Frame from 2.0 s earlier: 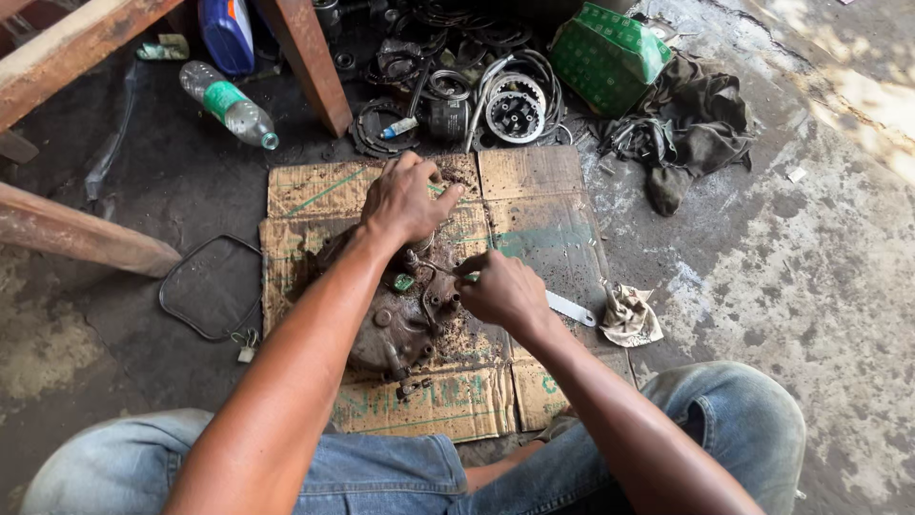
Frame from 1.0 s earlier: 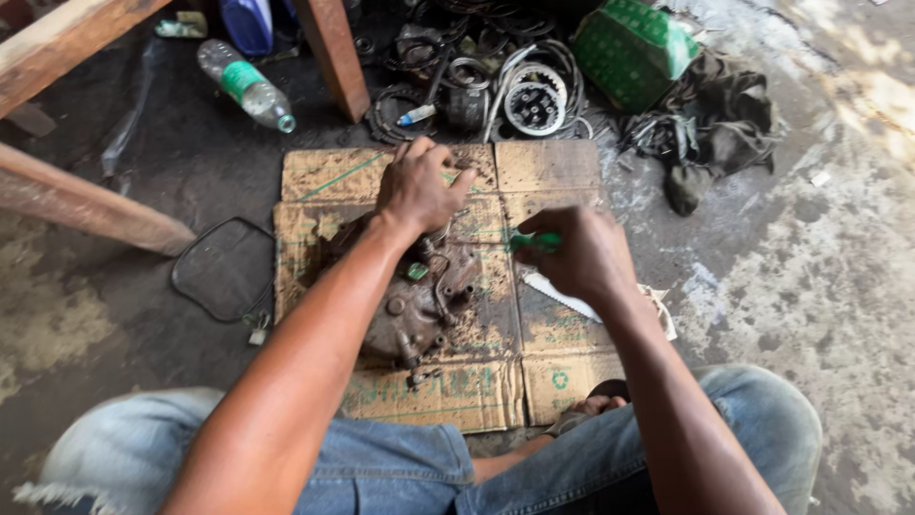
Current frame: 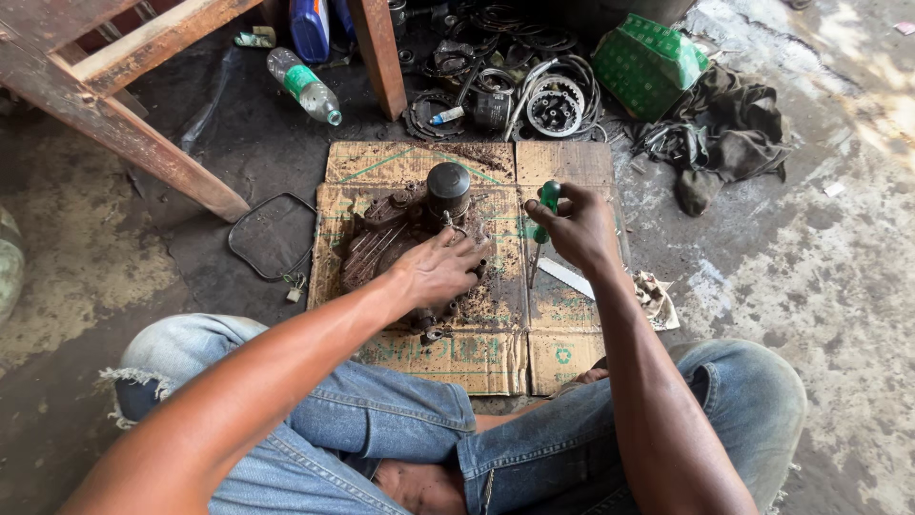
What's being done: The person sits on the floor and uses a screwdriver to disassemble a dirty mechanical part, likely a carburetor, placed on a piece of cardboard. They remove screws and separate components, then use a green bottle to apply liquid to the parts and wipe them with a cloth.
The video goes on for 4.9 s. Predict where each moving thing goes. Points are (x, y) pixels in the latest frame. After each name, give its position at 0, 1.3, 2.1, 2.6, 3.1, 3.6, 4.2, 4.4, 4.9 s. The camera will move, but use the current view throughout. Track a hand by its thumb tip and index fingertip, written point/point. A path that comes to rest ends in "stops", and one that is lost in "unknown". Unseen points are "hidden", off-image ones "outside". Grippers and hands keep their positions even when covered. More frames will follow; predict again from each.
dirty metal engine casing: (415, 255) (455, 223) (460, 228) stops
green-handled screwdriver: (540, 233) (539, 230) (586, 132) (545, 125) (520, 126) (532, 108) (519, 125) (500, 115) (519, 113)
left hand: (438, 299)/(464, 277) (425, 174)/(410, 177) (476, 157)/(458, 136) (474, 163)/(474, 159) (472, 165)/(472, 160) (462, 165)/(465, 154) (464, 166)/(463, 152) (458, 174)/(463, 149) (472, 163)/(469, 150)
right hand: (529, 206)/(542, 194) (534, 189)/(531, 185) (666, 25)/(617, 64) (631, 40)/(574, 75) (558, 29)/(545, 61) outside/(563, 23) (544, 28)/(527, 59) (511, 24)/(513, 44) (538, 23)/(524, 61)

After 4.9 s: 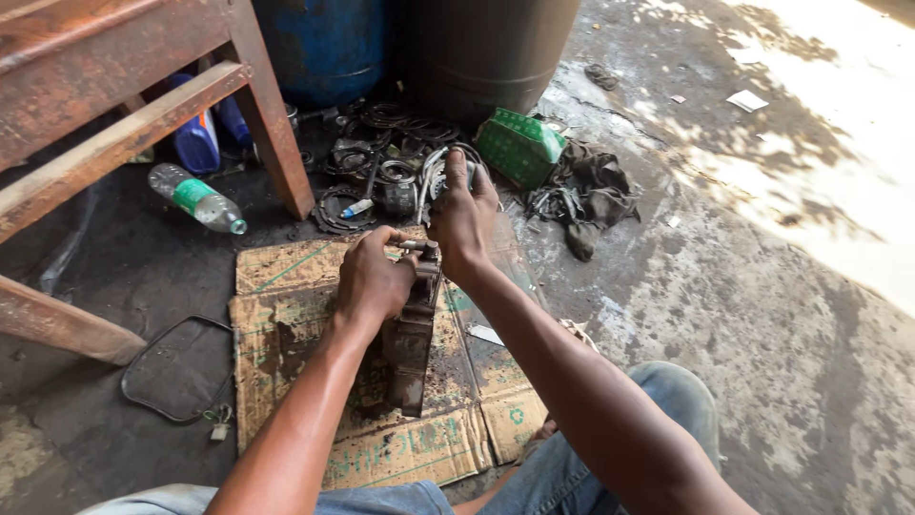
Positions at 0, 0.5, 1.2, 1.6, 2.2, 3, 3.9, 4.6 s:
dirty metal engine casing: (410, 326) (407, 327) (410, 329) (399, 325) (391, 313) (392, 323) (383, 315) (390, 312)
green-handled screwdriver: (455, 215) (459, 219) (455, 227) (496, 225) (505, 250) (456, 271) (434, 257) (438, 244)
left hand: (413, 260)/(405, 247) (413, 254)/(406, 245) (412, 268)/(406, 249) (416, 248)/(402, 285) (412, 251)/(368, 257) (402, 221)/(370, 220) (401, 227)/(376, 233) (397, 226)/(375, 228)
right hand: (460, 143)/(451, 172) (473, 137)/(458, 168) (478, 150)/(461, 180) (546, 159)/(513, 189) (544, 188)/(522, 207) (479, 224)/(458, 253) (451, 221)/(453, 246) (443, 224)/(448, 247)

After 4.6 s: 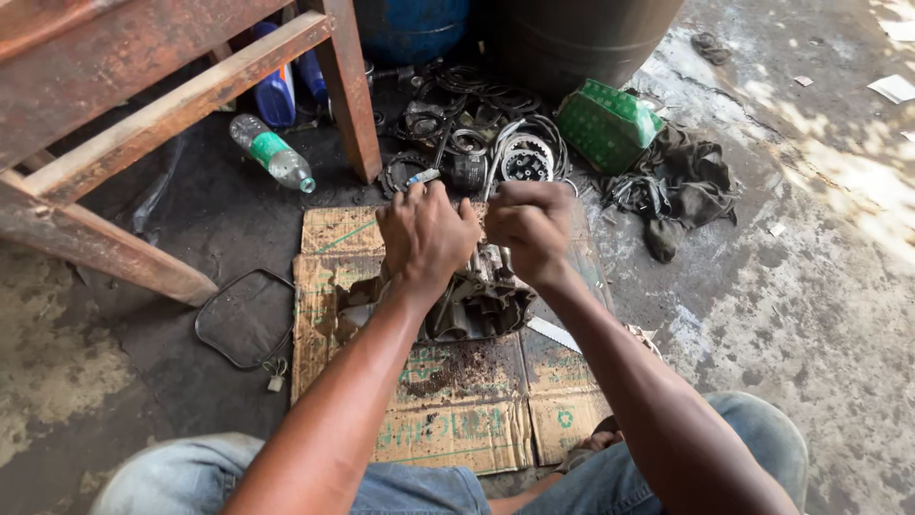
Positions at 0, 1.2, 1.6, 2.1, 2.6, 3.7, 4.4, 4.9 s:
green-handled screwdriver: (512, 236) (529, 227) (537, 231) (522, 235) (522, 218) (570, 261) (557, 281) (565, 293)
right hand: (520, 214)/(522, 240) (548, 178)/(540, 208) (541, 180)/(531, 207) (524, 188)/(519, 220) (536, 166)/(534, 206) (641, 225)/(628, 249) (580, 280)/(559, 290) (566, 304)/(552, 285)

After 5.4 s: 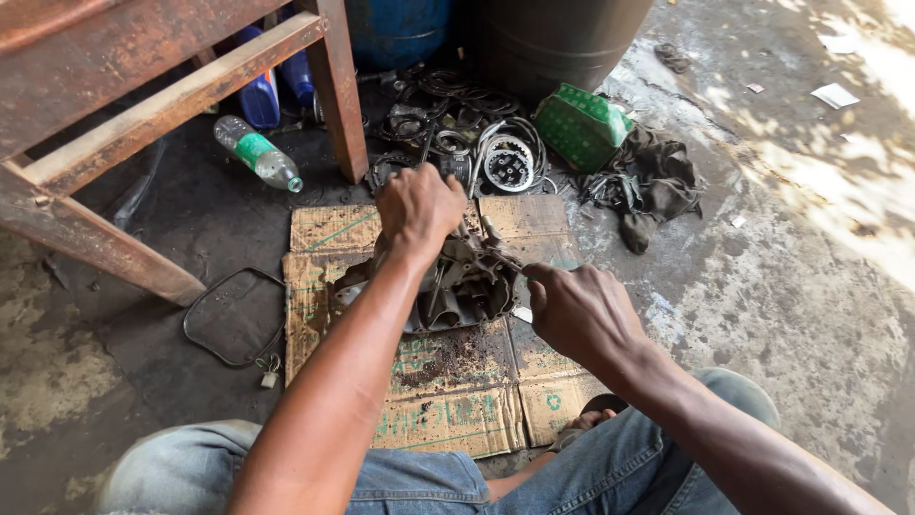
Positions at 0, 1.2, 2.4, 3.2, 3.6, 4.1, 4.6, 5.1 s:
dirty metal engine casing: (433, 283) (446, 284) (442, 284) (415, 292) (410, 289) (412, 276) (434, 274) (440, 273)
green-handled screwdriver: (540, 280) (550, 285) (555, 285) (513, 300) (524, 305) (528, 235) (553, 227) (534, 243)
left hand: (444, 184)/(435, 204) (458, 186)/(443, 204) (450, 192)/(434, 218) (402, 193)/(395, 184) (388, 187)/(376, 171) (371, 196)/(356, 187) (425, 189)/(412, 172) (431, 190)/(423, 165)
right hand: (538, 282)/(527, 272) (551, 288)/(540, 280) (552, 288)/(541, 283) (521, 308)/(507, 305) (535, 315)/(523, 306) (541, 212)/(542, 181) (597, 169)/(583, 190) (568, 176)/(568, 197)

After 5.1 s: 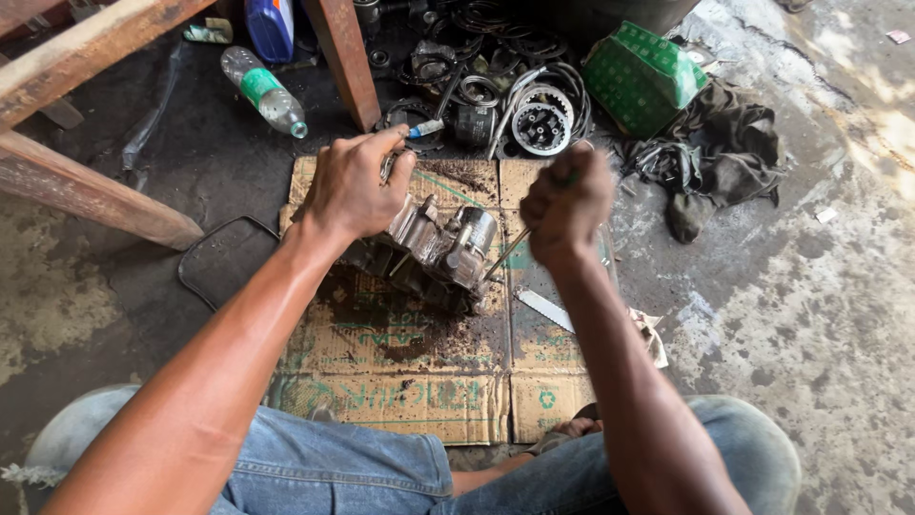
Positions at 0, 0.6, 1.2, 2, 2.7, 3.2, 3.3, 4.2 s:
green-handled screwdriver: (532, 226) (499, 240) (497, 238) (456, 252) (475, 247) (460, 250) (461, 245) (471, 247)
left hand: (412, 149)/(407, 116) (407, 151)/(418, 127) (413, 155)/(420, 131) (420, 151)/(425, 119) stops
right hand: (589, 143)/(582, 171) (541, 166)/(537, 214) (538, 170)/(537, 219) (489, 203)/(498, 245) (513, 217)/(518, 256) (496, 229)/(497, 277) (506, 227)/(494, 276) (511, 227)/(504, 277)

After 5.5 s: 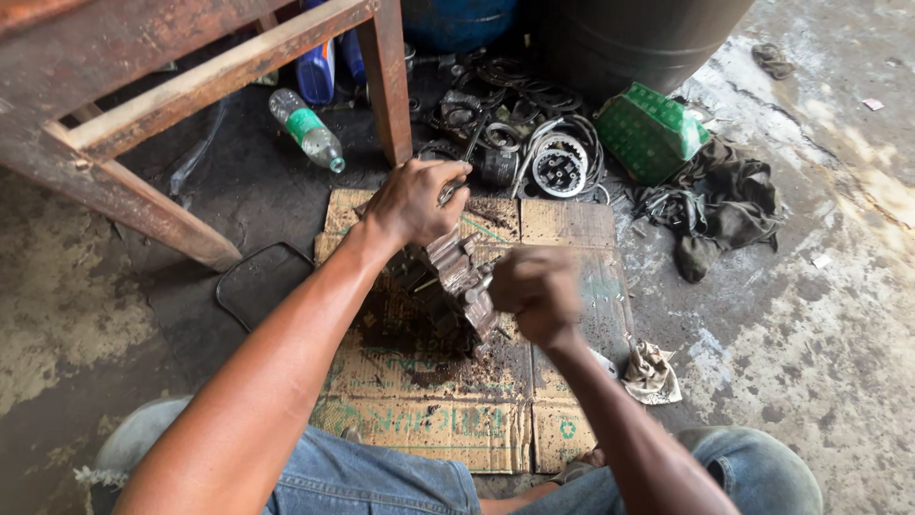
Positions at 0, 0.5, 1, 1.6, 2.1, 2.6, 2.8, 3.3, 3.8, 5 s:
green-handled screwdriver: (503, 286) (516, 283) (508, 289) (538, 263) (549, 266) (578, 225) (541, 258) (573, 257) stops
left hand: (463, 191)/(466, 168) (462, 189)/(465, 165) (462, 190)/(466, 164) (462, 189)/(468, 165) (464, 189)/(438, 184) (462, 179)/(451, 194) (469, 183)/(460, 197) (459, 186)/(454, 193) stops
right hand: (546, 268)/(541, 306) (553, 269)/(550, 306) (565, 242)/(538, 293) (583, 214)/(565, 251) (609, 217)/(606, 243) (647, 181)/(617, 204) (595, 196)/(581, 217) (625, 210)/(593, 225) (631, 220)/(605, 234) (616, 233)/(605, 247)

